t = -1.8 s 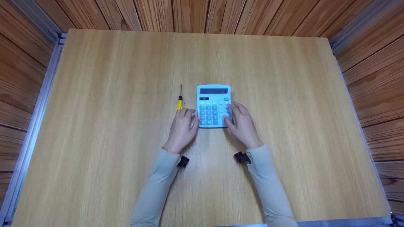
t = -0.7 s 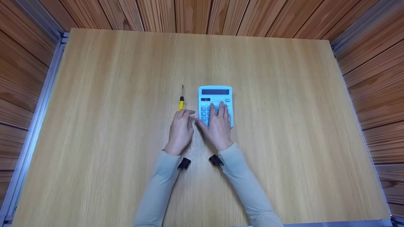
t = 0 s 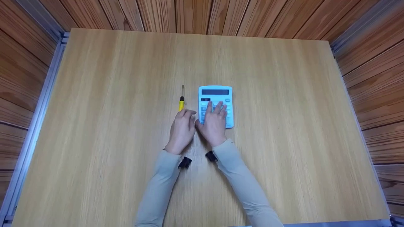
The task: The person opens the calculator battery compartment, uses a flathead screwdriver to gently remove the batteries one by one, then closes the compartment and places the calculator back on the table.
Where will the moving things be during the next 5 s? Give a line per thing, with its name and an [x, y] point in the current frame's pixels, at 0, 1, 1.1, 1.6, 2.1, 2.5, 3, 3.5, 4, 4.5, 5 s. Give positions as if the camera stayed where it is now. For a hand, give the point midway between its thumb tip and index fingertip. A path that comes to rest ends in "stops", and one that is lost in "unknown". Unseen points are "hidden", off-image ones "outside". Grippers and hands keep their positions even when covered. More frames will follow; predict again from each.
light blue calculator: [216, 107] [222, 94] [223, 95] [227, 103] [218, 106] [217, 107] [216, 107] [215, 109] [214, 111] stops
left hand: [197, 116] [203, 115] [203, 115] [205, 115] [205, 111] [205, 109] [205, 108] [206, 108] [206, 111] stops
right hand: [207, 111] [225, 100] [227, 101] [236, 104] [237, 106] [237, 108] [237, 109] [236, 112] [233, 115] stops

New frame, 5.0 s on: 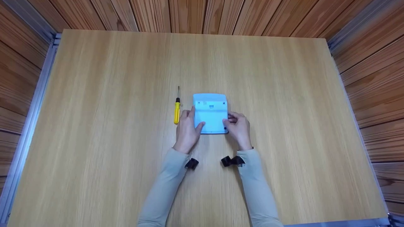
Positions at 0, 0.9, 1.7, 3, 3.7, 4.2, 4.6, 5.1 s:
light blue battery cover: [211, 103] [211, 103] [211, 103] [214, 100] [218, 96] [232, 98] [237, 101] [240, 105]
right hand: [229, 117] [228, 114] [215, 107] [214, 101] [223, 97] [237, 98] [242, 102] [245, 106]

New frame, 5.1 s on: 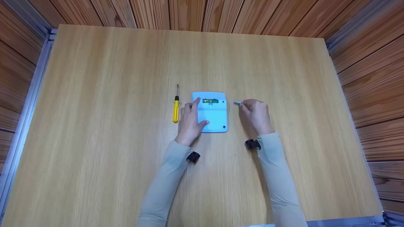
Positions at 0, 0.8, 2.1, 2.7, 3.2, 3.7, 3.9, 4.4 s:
left hand: [207, 110] [207, 110] [207, 110] [207, 110] [206, 109] [194, 105] [189, 104] [180, 103]
right hand: [244, 105] [243, 111] [223, 112] stops

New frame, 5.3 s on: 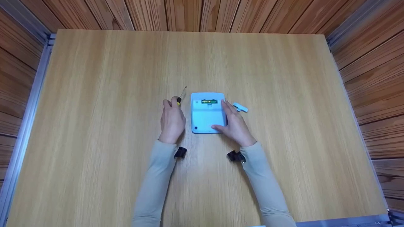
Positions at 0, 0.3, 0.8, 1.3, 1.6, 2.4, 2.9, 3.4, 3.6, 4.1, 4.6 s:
yellow-handled screwdriver: [179, 102] [182, 104] [189, 108] [191, 106] [196, 103] hidden hidden [187, 106] [185, 107] [186, 106] [188, 103]
left hand: [181, 103] [186, 105] [191, 108] [193, 108] [194, 107] [203, 102] [197, 104] [192, 106] [192, 106] [193, 104] [194, 102]

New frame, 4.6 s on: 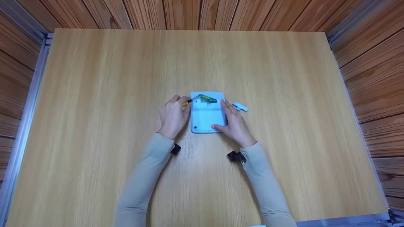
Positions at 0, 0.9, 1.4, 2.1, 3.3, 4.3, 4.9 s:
yellow-handled screwdriver: [187, 103] [194, 107] [201, 105] [199, 104] [175, 101] [170, 105] [171, 107]
green battery: [208, 99] [208, 100] [209, 99] [208, 93] [199, 31] stops
left hand: [193, 101] [199, 108] [205, 106] [203, 105] [177, 104] [172, 111] [173, 112]

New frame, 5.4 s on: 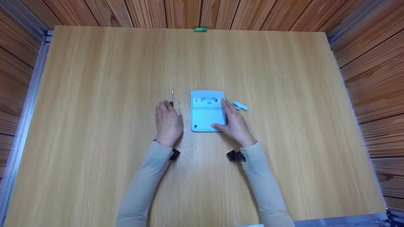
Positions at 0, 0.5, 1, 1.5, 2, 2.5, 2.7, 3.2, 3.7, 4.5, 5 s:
light blue battery cover: [240, 106] [240, 106] [240, 106] [240, 106] [240, 106] [240, 106] [237, 105] [237, 107] [235, 105] [211, 104] [207, 100]
left hand: [176, 107] [192, 106] [203, 111] stops

